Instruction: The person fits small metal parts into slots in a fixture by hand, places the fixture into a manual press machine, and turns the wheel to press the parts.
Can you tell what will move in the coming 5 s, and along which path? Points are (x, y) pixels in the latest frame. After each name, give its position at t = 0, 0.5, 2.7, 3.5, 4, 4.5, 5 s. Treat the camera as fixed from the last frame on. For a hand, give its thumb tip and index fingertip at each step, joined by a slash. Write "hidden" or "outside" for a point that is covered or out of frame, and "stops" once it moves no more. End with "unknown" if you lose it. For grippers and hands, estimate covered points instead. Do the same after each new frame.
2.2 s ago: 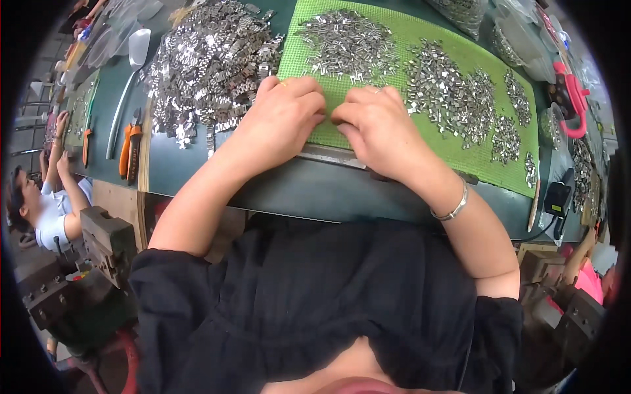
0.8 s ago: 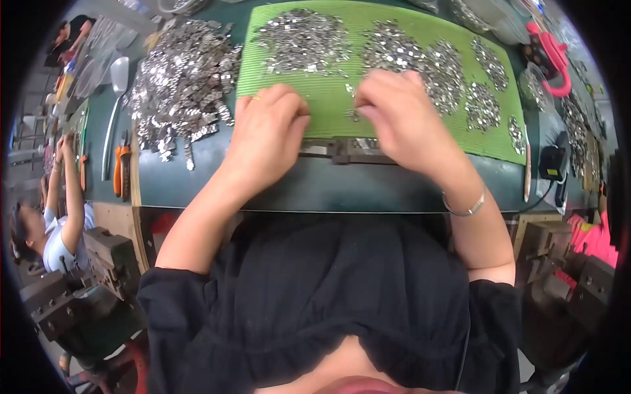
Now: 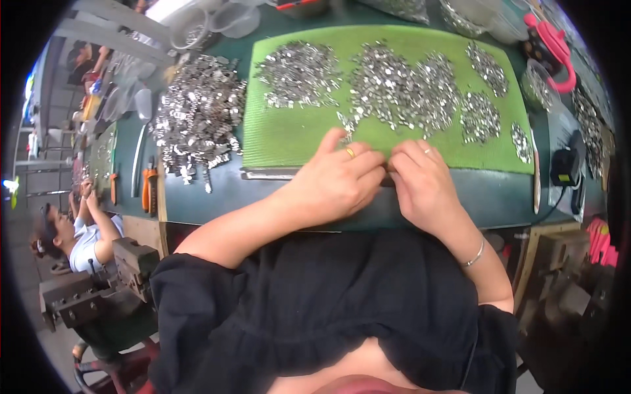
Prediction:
black smartphone in red case: (299, 4) outside outside (226, 18) stops
left hand: (369, 189)/(381, 172) (303, 11)/outside (239, 14)/(207, 16) outside outside/(307, 1) outside outside
right hand: (397, 175)/(397, 171) (392, 176)/(395, 173) (391, 187)/(395, 174) stops

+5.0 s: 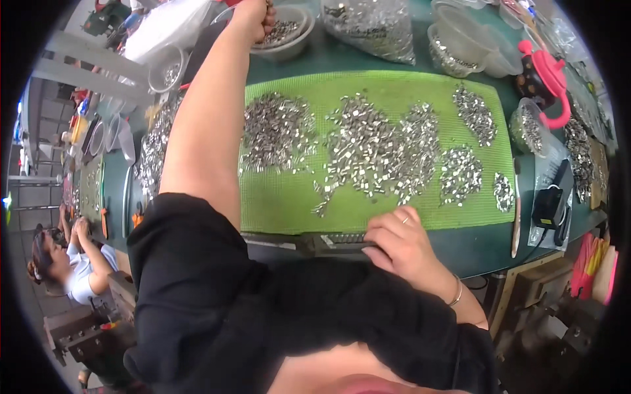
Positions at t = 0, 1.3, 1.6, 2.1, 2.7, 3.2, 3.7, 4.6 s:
handful of small metal links: (268, 20) hidden (282, 207) (276, 204) stops
left hand: outside/(265, 5) (303, 192)/(297, 190) (288, 195)/(288, 188) (278, 190)/(278, 179) (264, 181)/(262, 189) (193, 161)/(247, 159) (288, 207)/(288, 198) (316, 210)/(318, 203)
right hand: (368, 251)/(370, 241) (370, 234)/(374, 229) (372, 235)/(374, 229) (376, 232)/(377, 224) (338, 221)/(335, 211) (323, 192)/(319, 187) (321, 193)/(315, 192) (373, 206)/(374, 213)

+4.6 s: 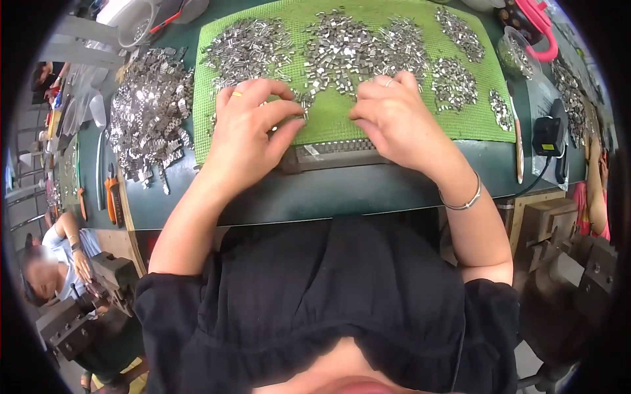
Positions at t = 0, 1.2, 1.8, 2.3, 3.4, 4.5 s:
left hand: (295, 123)/(297, 112) (325, 114)/(326, 104) (394, 102)/(409, 85) (417, 168)/(430, 114) (404, 119)/(405, 114) (417, 120)/(415, 116)
right hand: (362, 116)/(363, 125) (367, 148)/(368, 146) (431, 122)/(432, 109) (447, 150)/(451, 127) (447, 133)/(445, 133) (446, 134)/(446, 134)

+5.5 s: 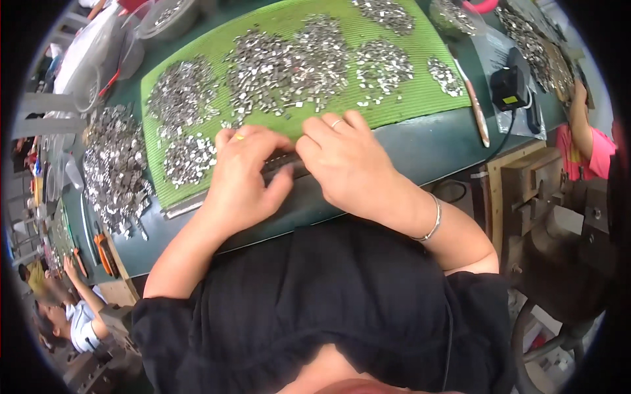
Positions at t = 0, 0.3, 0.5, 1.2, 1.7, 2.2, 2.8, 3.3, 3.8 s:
left hand: (282, 171)/(286, 150) (321, 114)/(323, 105) (353, 107)/(353, 100) (346, 116)/(346, 114) (332, 120)/(343, 113) (334, 115)/(345, 104) (331, 126)/(347, 115) (321, 116)/(321, 112) (293, 166)/(300, 157)
right hand: (308, 161)/(310, 156) (337, 168)/(330, 152) (435, 103)/(432, 84) (432, 77)/(433, 71) (432, 110)/(428, 102) (421, 111)/(427, 108) (433, 120)/(429, 112) (433, 111)/(433, 108) (329, 155)/(325, 150)

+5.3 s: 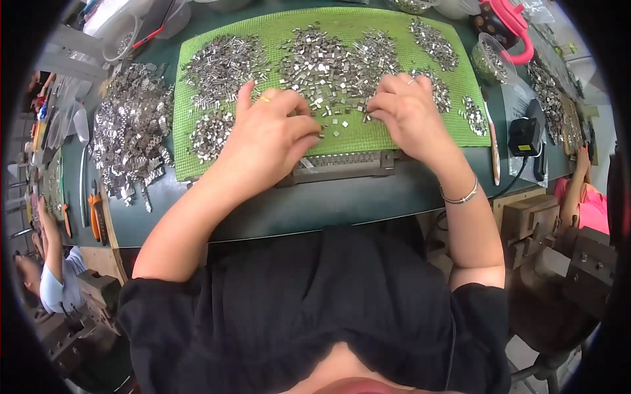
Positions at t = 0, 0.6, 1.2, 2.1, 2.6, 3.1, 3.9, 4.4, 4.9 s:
left hand: (309, 142)/(310, 133) (313, 142)/(316, 138) (316, 129)/(315, 122) (309, 178)/(318, 161) (314, 148)/(314, 136) (323, 156)/(326, 143) (310, 120)/(303, 114) (329, 164)/(329, 149) (337, 169)/(334, 118)
right hand: (377, 110)/(374, 114) (350, 158)/(348, 153) (344, 149)/(344, 147) (347, 163)/(340, 147) (351, 125)/(350, 127) (353, 160)/(353, 153) (337, 137)/(343, 133) (361, 136)/(361, 131) (367, 144)/(364, 129)

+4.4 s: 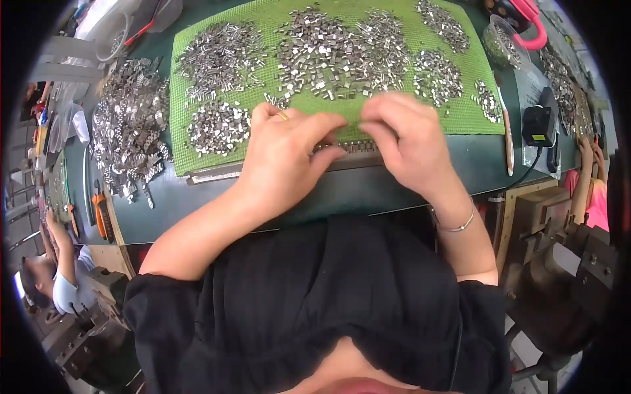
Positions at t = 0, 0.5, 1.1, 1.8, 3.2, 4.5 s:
left hand: (334, 152)/(334, 137) (343, 157)/(339, 102) (307, 117)/(305, 111) (356, 149)/(359, 140) (324, 173)/(333, 153) (314, 155)/(307, 145)
right hand: (368, 122)/(368, 116) (374, 131)/(371, 115) (368, 120)/(368, 120) (365, 110)/(370, 111) (383, 147)/(386, 141) (376, 125)/(384, 125)

